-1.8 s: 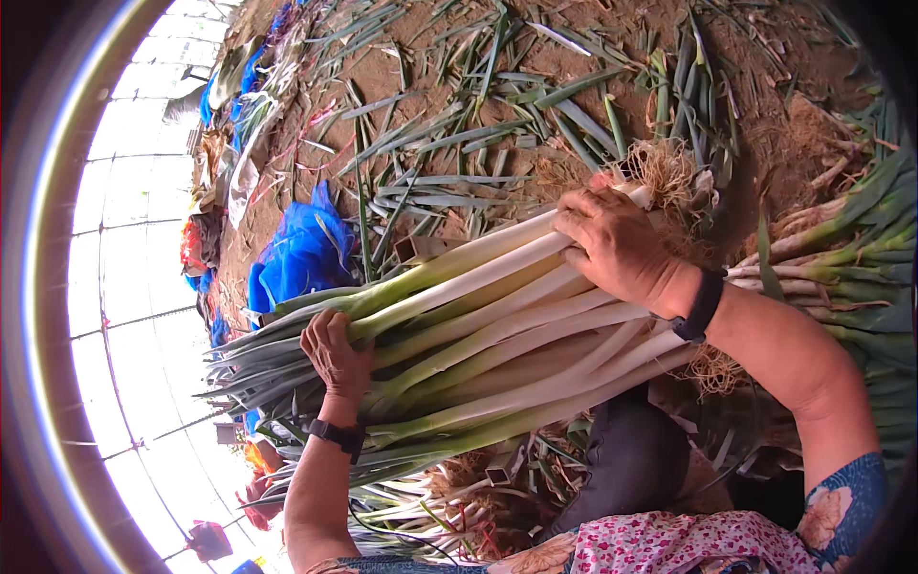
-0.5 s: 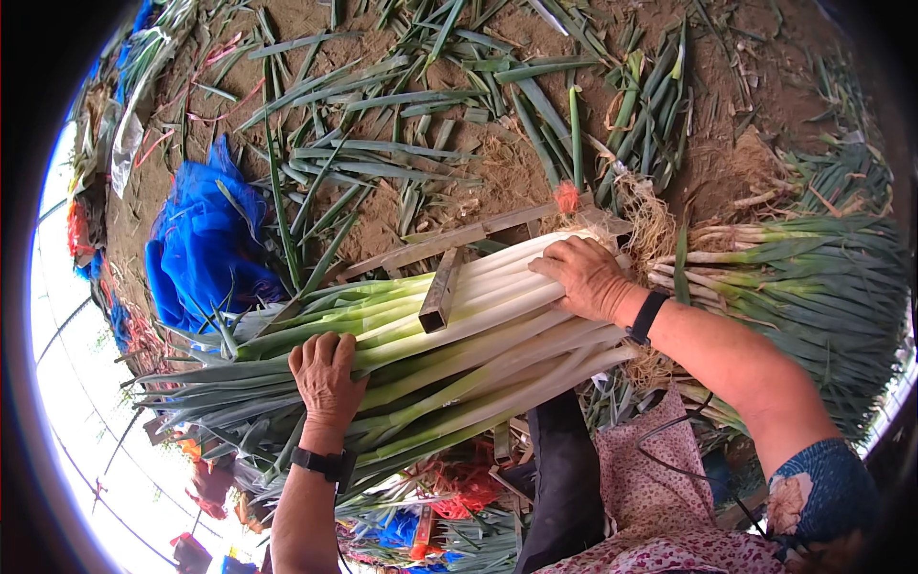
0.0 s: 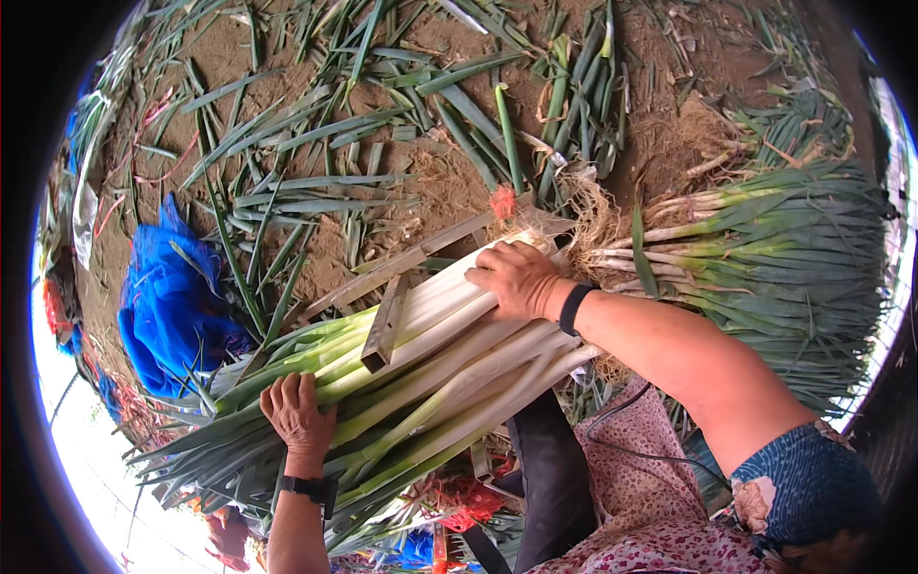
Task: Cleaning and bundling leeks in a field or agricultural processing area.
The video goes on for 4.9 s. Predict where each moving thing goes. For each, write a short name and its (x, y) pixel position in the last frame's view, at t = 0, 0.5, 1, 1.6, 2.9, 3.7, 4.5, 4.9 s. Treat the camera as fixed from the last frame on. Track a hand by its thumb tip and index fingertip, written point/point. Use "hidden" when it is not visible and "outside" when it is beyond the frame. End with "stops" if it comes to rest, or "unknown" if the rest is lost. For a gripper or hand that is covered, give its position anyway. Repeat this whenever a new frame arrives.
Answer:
long white-stemmed leek: (380, 364) (367, 322) (351, 291) hidden hidden hidden hidden hidden
small bunch of leeks: hidden hidden hidden hidden hidden hidden (353, 486) (406, 521)
left hand: (328, 406)/(309, 375) (309, 375)/(291, 353) (294, 350)/(272, 338) (327, 403)/(302, 389) (477, 479)/(477, 473) (372, 425)/(361, 418) (372, 474)/(382, 469) (439, 511)/(460, 511)
right hand: (491, 311)/(474, 276) (509, 305)/(495, 259) (657, 427)/(664, 417) (590, 447)/(592, 429) (717, 392)/(718, 378) (719, 417)/(724, 405) (627, 488)/(628, 465) (427, 511)/(442, 509)

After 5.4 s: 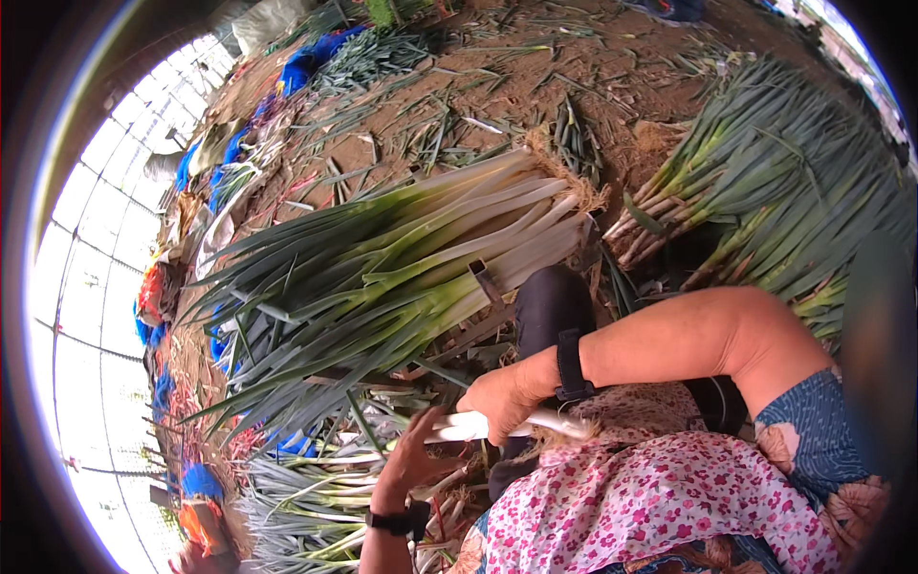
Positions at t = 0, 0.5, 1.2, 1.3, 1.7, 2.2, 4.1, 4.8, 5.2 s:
small bunch of leeks: (452, 428) (498, 410) (435, 203) (432, 196) (423, 198) (403, 211) hidden hidden hidden
left hand: (462, 454)/(443, 410) (487, 460)/(472, 440) (398, 249)/(381, 236) (404, 239)/(385, 231) (391, 230)/(376, 208) (396, 231)/(380, 211) (402, 456)/(402, 459) (382, 466)/(389, 466) (372, 464)/(381, 463)
right hand: (499, 443)/(479, 426) (583, 320)/(540, 319) (511, 196)/(501, 170) (513, 189)/(507, 170) (498, 176)/(500, 178) (474, 178)/(475, 173) (505, 351)/(502, 338) (493, 362)/(491, 348) (491, 363)/(486, 349)

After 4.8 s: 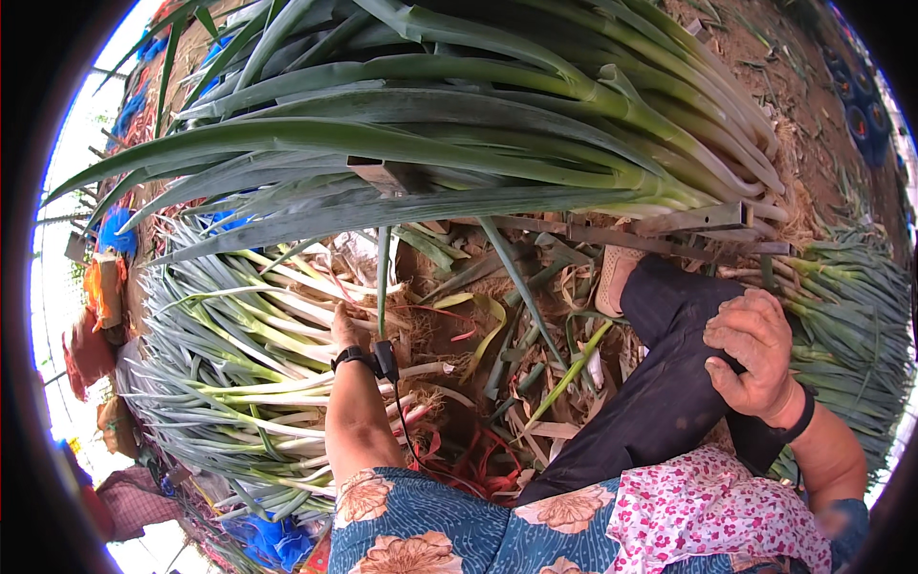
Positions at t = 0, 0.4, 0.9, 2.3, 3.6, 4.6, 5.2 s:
pair of leeks: (294, 298) (306, 292) (300, 363) (594, 546) (610, 125) (529, 102) (513, 95)
left hand: (344, 295)/(350, 297) (335, 291)/(346, 293) (356, 381)/(375, 371) (498, 518)/(531, 466) (648, 135)/(634, 102) (578, 87)/(575, 51) (296, 80)/(211, 72)
right hand: (712, 358)/(718, 338) (707, 356)/(713, 335) (683, 351)/(689, 329) (748, 484)/(727, 462) (723, 194)/(735, 159) (716, 146)/(720, 126) (719, 141)/(730, 109)

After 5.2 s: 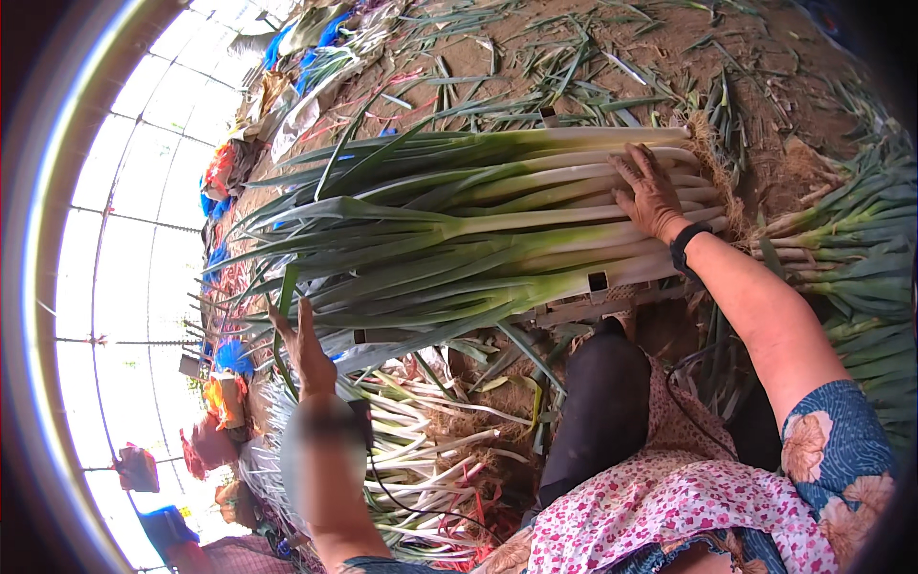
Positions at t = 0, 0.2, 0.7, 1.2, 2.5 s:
left hand: (316, 309)/(275, 304) (326, 293)/(307, 276) (380, 386)/(391, 378) (331, 322)/(332, 309) (282, 222)/(277, 218)

